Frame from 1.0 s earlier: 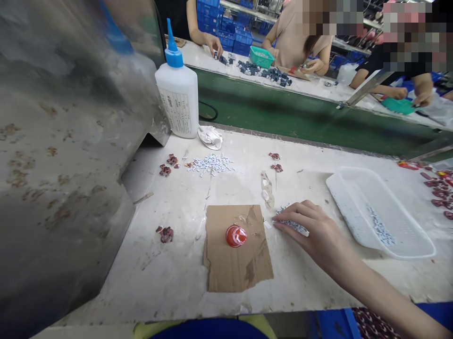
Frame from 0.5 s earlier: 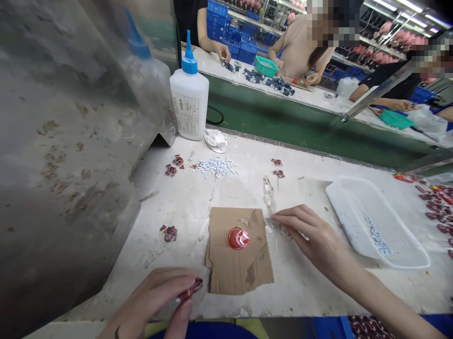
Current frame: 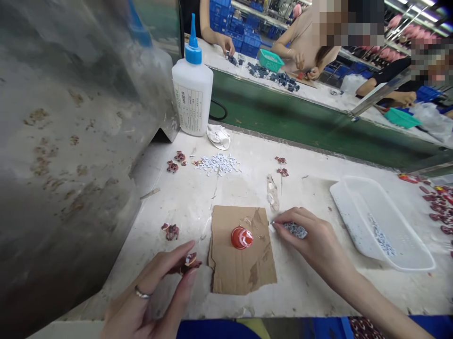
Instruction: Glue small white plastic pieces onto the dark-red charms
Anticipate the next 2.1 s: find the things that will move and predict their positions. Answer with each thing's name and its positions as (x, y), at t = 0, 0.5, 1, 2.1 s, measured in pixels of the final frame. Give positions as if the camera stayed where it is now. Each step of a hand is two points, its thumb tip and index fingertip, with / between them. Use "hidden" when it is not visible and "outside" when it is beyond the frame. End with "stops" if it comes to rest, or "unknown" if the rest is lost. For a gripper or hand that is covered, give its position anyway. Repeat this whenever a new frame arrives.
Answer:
dark-red charm: (189, 263) (198, 270) (206, 270) (229, 278)
small white plastic piece: (273, 223) (272, 217) (251, 239) (241, 273)
left hand: (188, 272)/(185, 248) (190, 274)/(200, 262) (201, 275)/(208, 261) (227, 289)/(234, 275)
right hand: (280, 223)/(277, 227) (277, 220)/(276, 221) (263, 242)/(254, 244) (249, 274)/(246, 282)

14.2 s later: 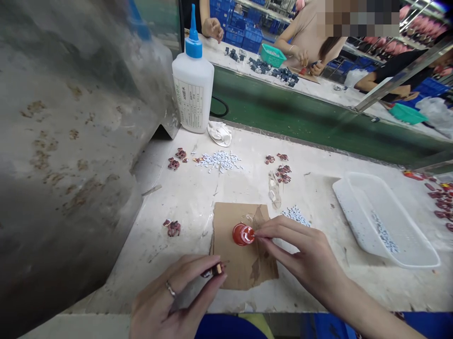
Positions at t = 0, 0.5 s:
dark-red charm: (215, 270) (237, 275)
small white plastic piece: (254, 234) (249, 271)
left hand: (216, 271)/(220, 261) (237, 284)/(242, 272)
right hand: (265, 236)/(256, 239) (256, 275)/(255, 283)

